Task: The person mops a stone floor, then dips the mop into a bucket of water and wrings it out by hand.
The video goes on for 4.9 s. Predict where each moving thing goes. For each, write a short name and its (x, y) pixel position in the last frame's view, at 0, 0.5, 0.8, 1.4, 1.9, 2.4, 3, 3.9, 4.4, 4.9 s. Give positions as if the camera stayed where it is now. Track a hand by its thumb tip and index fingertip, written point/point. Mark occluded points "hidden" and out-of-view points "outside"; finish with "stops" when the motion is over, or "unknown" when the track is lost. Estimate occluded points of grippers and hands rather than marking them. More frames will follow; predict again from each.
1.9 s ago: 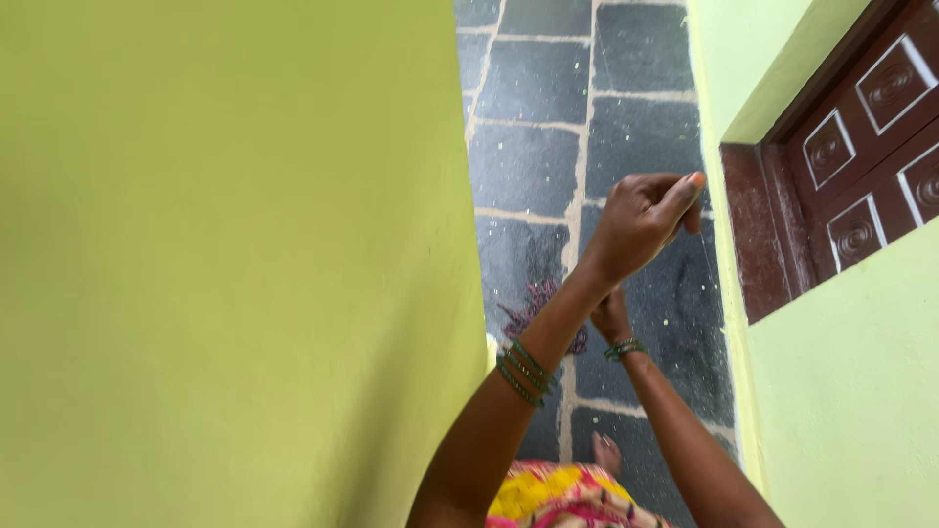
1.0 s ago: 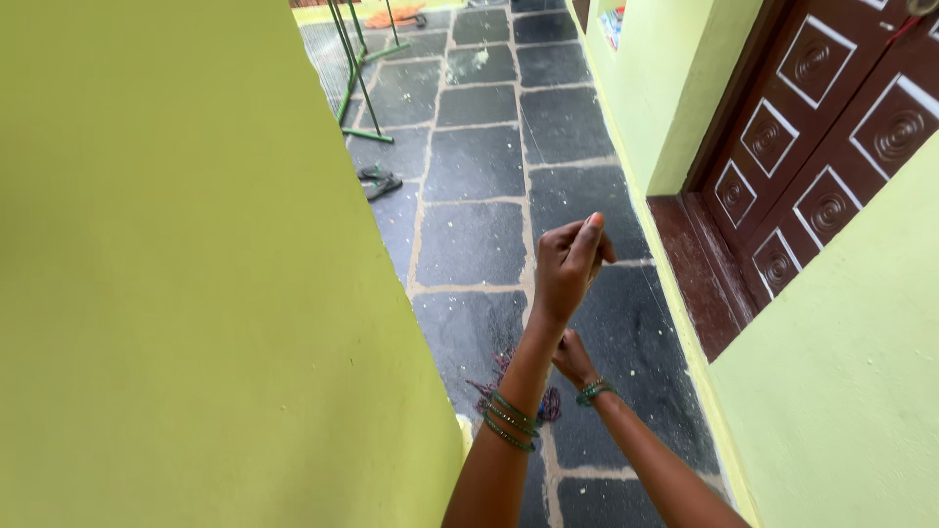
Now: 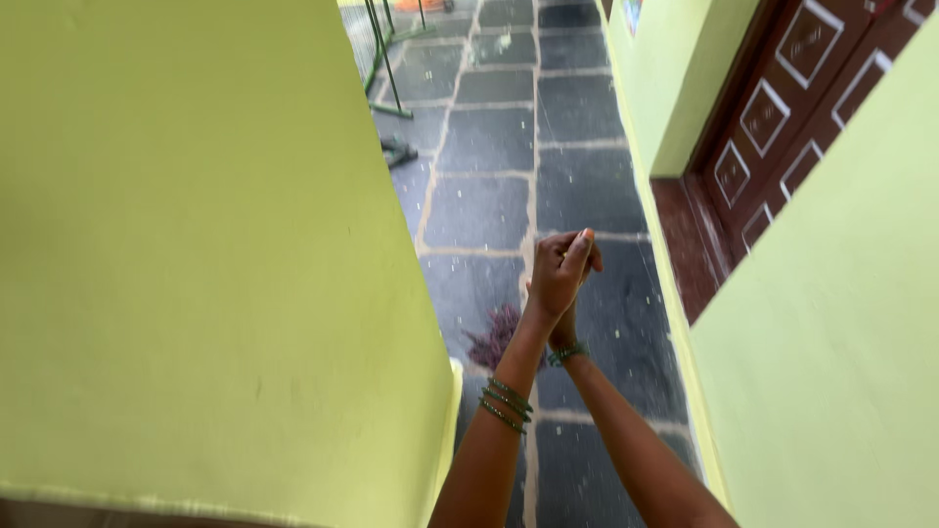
string mop with white handle: (502, 337) (506, 346) (512, 358) (514, 364) (509, 370) (502, 370) (498, 454) outside (443, 477) (460, 411)
left hand: (587, 237)/(598, 269) (590, 276)/(597, 306) (602, 285)/(609, 313) (626, 284)/(628, 315) (635, 286)/(636, 319) (633, 308)/(632, 341) (659, 379)/(656, 413) (619, 455)/(619, 489) (589, 472)/(588, 506) (581, 324)/(585, 369)
right hand: (528, 289)/(554, 263) (526, 313)/(552, 280) (533, 299)/(535, 280) (548, 310)/(555, 318) (554, 311)/(551, 327) (547, 326)/(548, 336) (545, 385)/(550, 386) (508, 449)/(516, 448) (495, 425)/(503, 437) (495, 350)/(505, 370)

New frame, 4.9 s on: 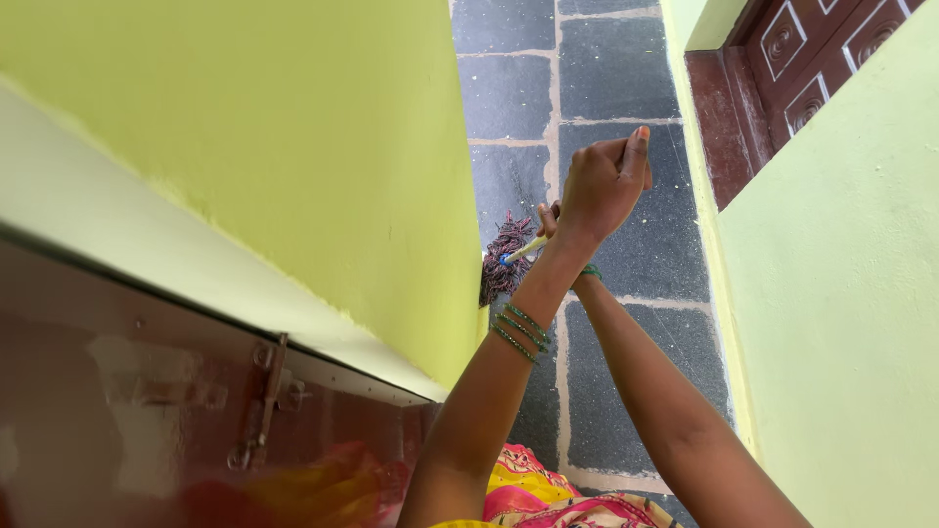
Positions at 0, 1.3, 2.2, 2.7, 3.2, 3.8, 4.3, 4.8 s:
string mop with white handle: (509, 258) outside (558, 252) (560, 269) (550, 318) outside outside outside
left hand: (642, 129)/(645, 184) (708, 288)/(705, 341) (663, 282)/(652, 316) (662, 287)/(657, 316) (666, 317)/(659, 353) (577, 499)/outside outside outside
right hand: (539, 207)/(549, 225) (548, 356)/(559, 354) (571, 274)/(582, 284) (573, 276)/(583, 281) (569, 291)/(576, 297) (481, 434)/(498, 444) (480, 485)/(480, 465) (496, 393)/(502, 385)

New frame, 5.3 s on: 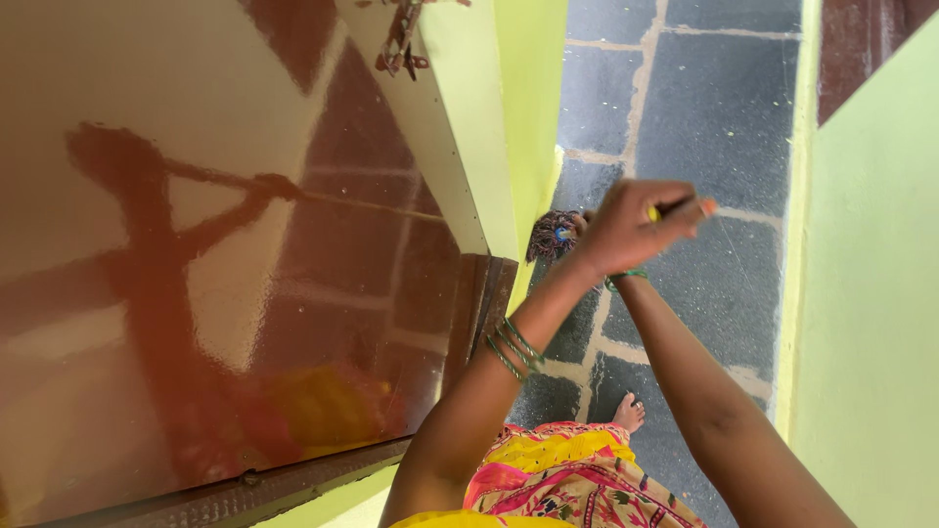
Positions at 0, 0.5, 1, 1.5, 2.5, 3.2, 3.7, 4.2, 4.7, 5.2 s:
string mop with white handle: (560, 235) (567, 259) (557, 258) (573, 361) (650, 402) (669, 324) (760, 307) (801, 331) (708, 361) (739, 369)
left hand: (710, 207)/(694, 230) (702, 265)/(685, 287) (707, 222)/(680, 264) (704, 147)/(700, 209) (928, 218)/(889, 263) outside outside/(927, 406) outside outside outside
right hand: (572, 219)/(583, 230) (601, 238)/(587, 238) (565, 252)/(578, 255) (555, 284)/(559, 276) (636, 296)/(633, 269) (690, 284)/(699, 273) (759, 308)/(759, 303) (812, 327)/(830, 308) (718, 326)/(728, 324) (763, 350)/(758, 359)

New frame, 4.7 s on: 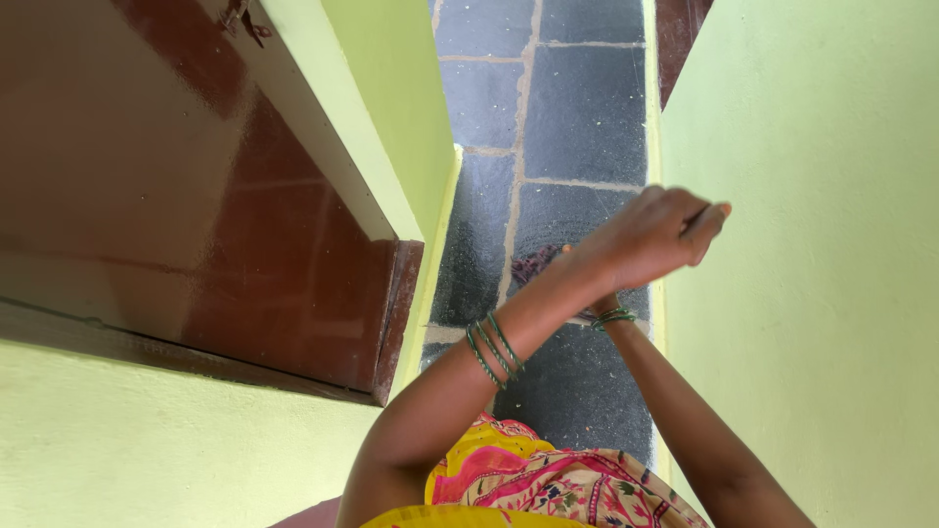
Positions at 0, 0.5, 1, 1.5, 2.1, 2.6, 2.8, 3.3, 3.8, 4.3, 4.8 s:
string mop with white handle: (537, 267) (558, 268) (558, 203) (549, 151) (542, 153) (529, 226) (511, 245) (532, 245) (561, 186) (575, 145) (570, 171)
left hand: (723, 209)/(685, 259) (771, 271)/(772, 289) (734, 322)/(690, 335) (673, 247)/(642, 265) (666, 217)/(643, 241) (679, 138)/(664, 183) (698, 125)/(681, 176) (708, 128)/(695, 171) (690, 170)/(677, 196) (662, 186)/(647, 204) (678, 205)/(670, 214)
right hand: (561, 253)/(570, 253) (587, 263)/(588, 274) (590, 252)/(592, 255) (566, 208)/(570, 211) (577, 203)/(574, 189) (552, 213)/(553, 203) (554, 234)/(555, 218) (585, 220)/(587, 212) (598, 201)/(592, 198) (593, 188)/(592, 177) (597, 210)/(598, 205)

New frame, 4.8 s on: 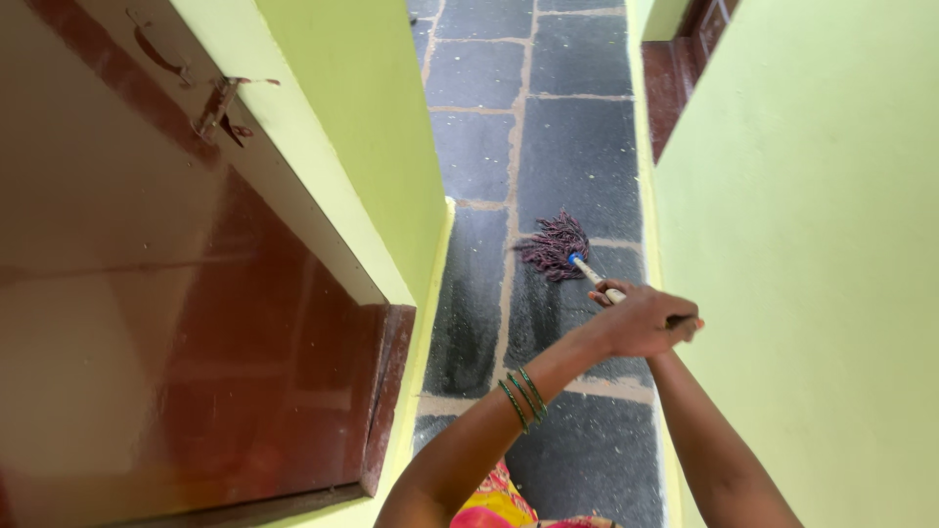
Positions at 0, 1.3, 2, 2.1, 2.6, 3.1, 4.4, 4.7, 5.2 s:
string mop with white handle: (577, 263) (607, 371) (609, 218) (610, 218) (611, 271) (618, 413) (613, 235) (612, 212) (609, 229)
left hand: (697, 327)/(687, 333) (859, 262)/(778, 308) (775, 191)/(733, 232) (766, 184)/(732, 228) (802, 203)/(762, 246) (888, 260)/(821, 319) (769, 217)/(728, 254) (750, 204)/(715, 240) (734, 232)/(708, 265)
right hand: (603, 298)/(603, 291) (625, 289)/(632, 289) (624, 222)/(624, 226) (632, 220)/(629, 222) (634, 254)/(638, 259) (649, 312)/(663, 312) (640, 243)/(643, 248) (639, 236)/(634, 230) (625, 250)/(626, 246)

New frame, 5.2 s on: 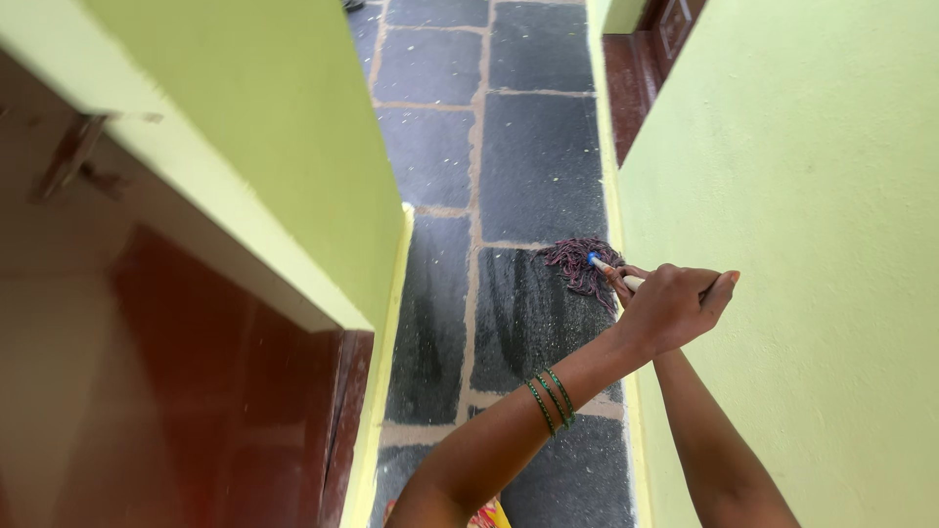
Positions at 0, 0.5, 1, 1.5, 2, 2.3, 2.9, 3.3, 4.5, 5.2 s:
string mop with white handle: (594, 261) (561, 378) (510, 465) (498, 467) (472, 510) (420, 470) outside outside (511, 495) (544, 491)
left hand: (733, 281)/(704, 314) (741, 340)/(708, 377) (581, 317)/(574, 370) (537, 333)/(540, 384) (547, 416)/(534, 462) (568, 478)/(536, 514) (542, 461)/(525, 487) outside outside outside
right hand: (611, 276)/(611, 271) (581, 320)/(590, 323) (487, 354)/(496, 347) (479, 362)/(484, 352) (471, 393)/(479, 380) (462, 409)/(470, 392) (438, 482)/(450, 488) (443, 491)/(450, 503) (565, 435)/(558, 439) (596, 471)/(607, 459)

